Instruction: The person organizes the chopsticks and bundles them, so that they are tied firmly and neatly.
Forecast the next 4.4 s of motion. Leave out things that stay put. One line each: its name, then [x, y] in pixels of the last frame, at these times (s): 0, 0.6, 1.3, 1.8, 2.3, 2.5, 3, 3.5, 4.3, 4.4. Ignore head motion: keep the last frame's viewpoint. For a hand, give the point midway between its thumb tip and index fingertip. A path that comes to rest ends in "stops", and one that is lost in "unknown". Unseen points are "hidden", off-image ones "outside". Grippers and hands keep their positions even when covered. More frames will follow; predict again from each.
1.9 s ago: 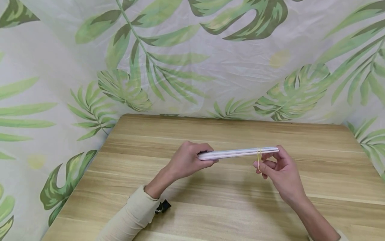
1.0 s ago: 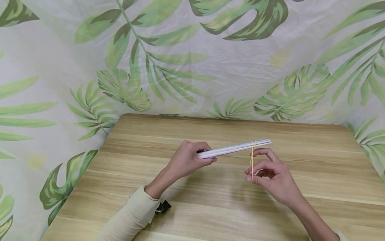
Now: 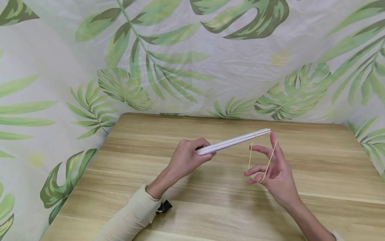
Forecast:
bunch of white chopsticks: [232, 142] [234, 141] [234, 143] [236, 150] [236, 156] [237, 159] stops
yellow rubber band: [261, 158] [258, 157] [261, 157] [272, 161] [273, 161] [270, 161] [260, 161] [258, 161] [253, 161] [252, 160]
left hand: [206, 152] [206, 154] [207, 154] [206, 155] [204, 157] [204, 158] stops
right hand: [254, 152] [246, 166] [252, 154] [260, 152] [261, 154] [257, 158] [258, 160] [255, 162] [248, 163] [250, 162]

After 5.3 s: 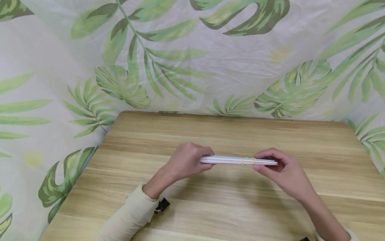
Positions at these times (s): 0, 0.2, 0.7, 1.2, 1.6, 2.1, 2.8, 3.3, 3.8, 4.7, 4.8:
bunch of white chopsticks: [237, 161] [237, 161] [239, 164] [240, 166] [240, 166] [239, 168] [238, 171] stops
yellow rubber band: [250, 161] [249, 161] [249, 165] [248, 166] [247, 166] [247, 169] [247, 172] [246, 173] stops
left hand: [205, 161] [204, 161] [207, 163] [209, 165] [209, 165] [211, 168] [213, 170] [216, 172] stops
right hand: [246, 163] [248, 163] [242, 165] [241, 168] [243, 168] [240, 172] [240, 173] [234, 174] stops

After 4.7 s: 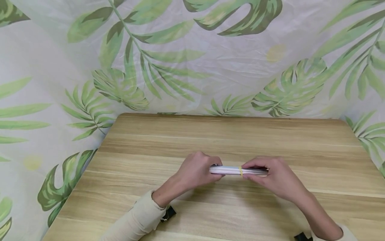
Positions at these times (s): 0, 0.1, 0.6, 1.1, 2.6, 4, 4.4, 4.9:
bunch of white chopsticks: [235, 171] [235, 171] [233, 171] [233, 171] [235, 163] [230, 159] [228, 161] [227, 162]
yellow rubber band: [241, 171] [241, 171] [239, 172] [240, 172] [231, 163] [230, 158] [228, 160] [227, 162]
left hand: [214, 171] [214, 171] [214, 172] [214, 171] [208, 165] [200, 159] [199, 161] [199, 162]
right hand: [235, 173] [234, 173] [230, 173] [231, 173] [247, 165] [246, 162] [244, 164] [242, 164]

